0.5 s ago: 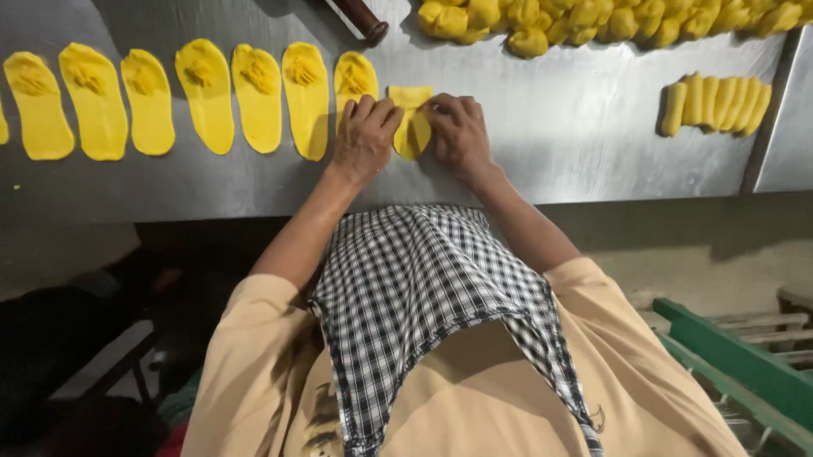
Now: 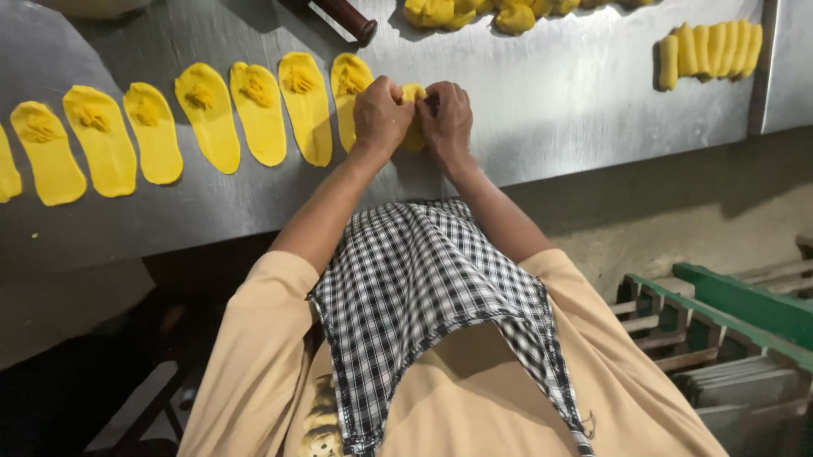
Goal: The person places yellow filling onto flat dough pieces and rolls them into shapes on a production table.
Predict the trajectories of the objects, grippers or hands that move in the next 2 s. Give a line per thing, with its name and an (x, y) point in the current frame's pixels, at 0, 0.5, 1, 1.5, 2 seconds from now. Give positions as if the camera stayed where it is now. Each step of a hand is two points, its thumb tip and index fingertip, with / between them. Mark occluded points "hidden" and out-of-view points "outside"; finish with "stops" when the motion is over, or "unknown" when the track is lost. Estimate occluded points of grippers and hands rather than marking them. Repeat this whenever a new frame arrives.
left hand: (410, 99)/(396, 96) (396, 117)/(371, 117) (243, 162)/(241, 187) (246, 171)/(246, 195) (249, 166)/(247, 188)
right hand: (420, 106)/(429, 94) (436, 78)/(434, 62) (374, 26)/(386, 30) (381, 33)/(402, 64) (388, 41)/(397, 45)

